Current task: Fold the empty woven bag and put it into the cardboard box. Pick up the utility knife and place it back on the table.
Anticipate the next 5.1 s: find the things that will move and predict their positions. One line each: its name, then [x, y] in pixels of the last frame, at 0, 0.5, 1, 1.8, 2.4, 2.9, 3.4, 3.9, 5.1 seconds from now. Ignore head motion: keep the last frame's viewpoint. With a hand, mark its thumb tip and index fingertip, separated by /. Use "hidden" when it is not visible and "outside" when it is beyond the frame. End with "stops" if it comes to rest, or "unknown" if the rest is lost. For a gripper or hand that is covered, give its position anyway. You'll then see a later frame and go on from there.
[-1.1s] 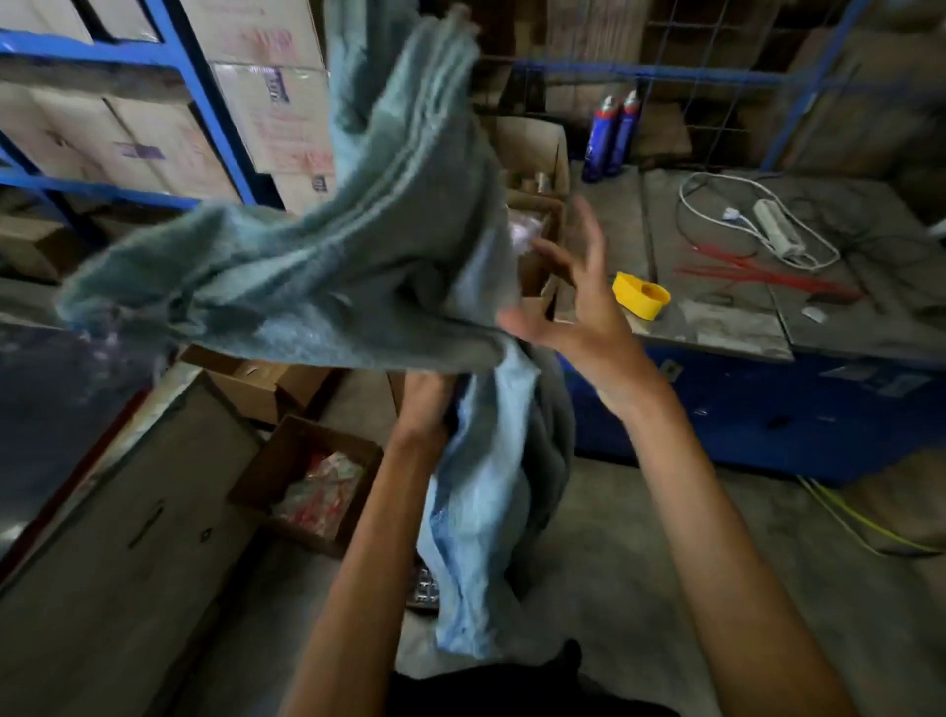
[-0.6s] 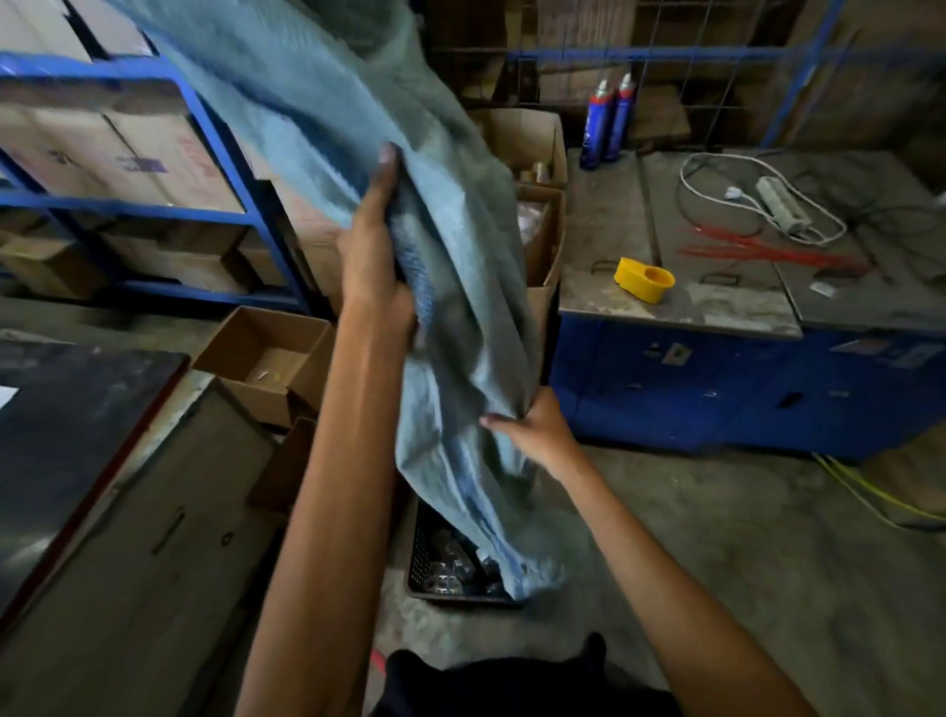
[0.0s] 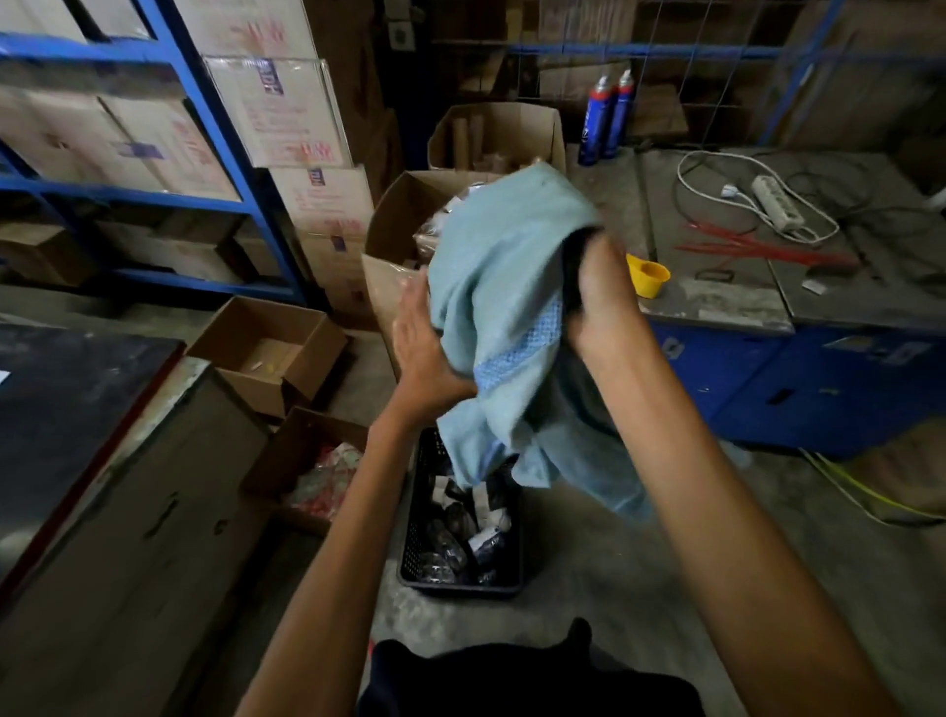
light blue woven bag: [517, 325] [499, 310] [537, 360] hidden hidden [307, 446] [333, 474] [343, 459] [343, 459]
red utility knife: [371, 647] [371, 647] [371, 647] [371, 647] [371, 647] [371, 647] [371, 647] [371, 647] [301, 633]
right hand: [564, 214]/[545, 209] [578, 433]/[602, 269] [560, 405]/[575, 314] unknown

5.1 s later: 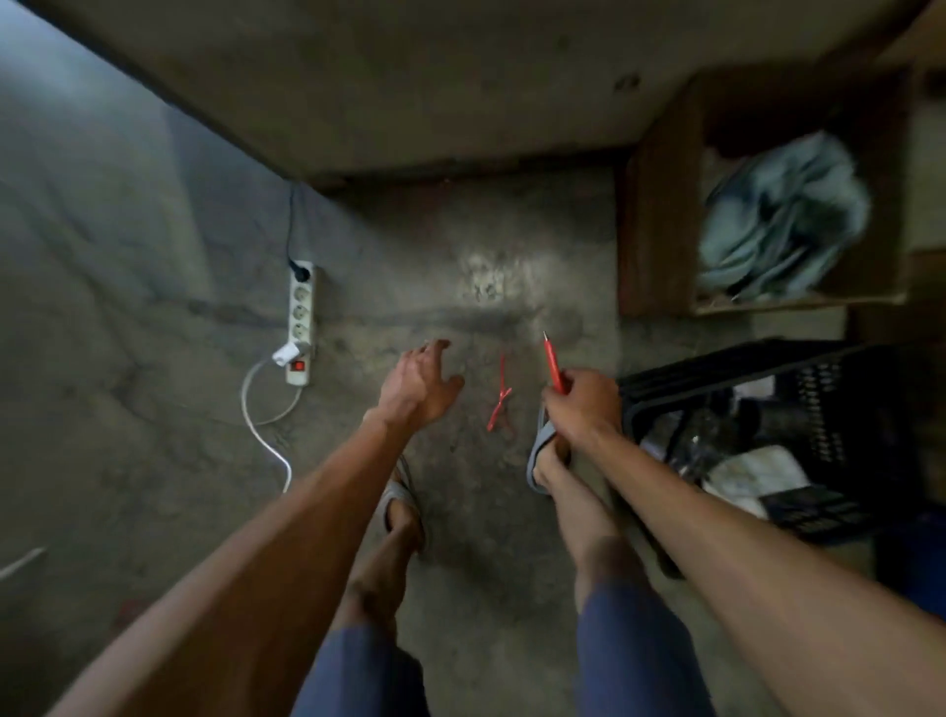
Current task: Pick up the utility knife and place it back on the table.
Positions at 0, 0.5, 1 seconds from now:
red utility knife: [553, 365] hidden outside

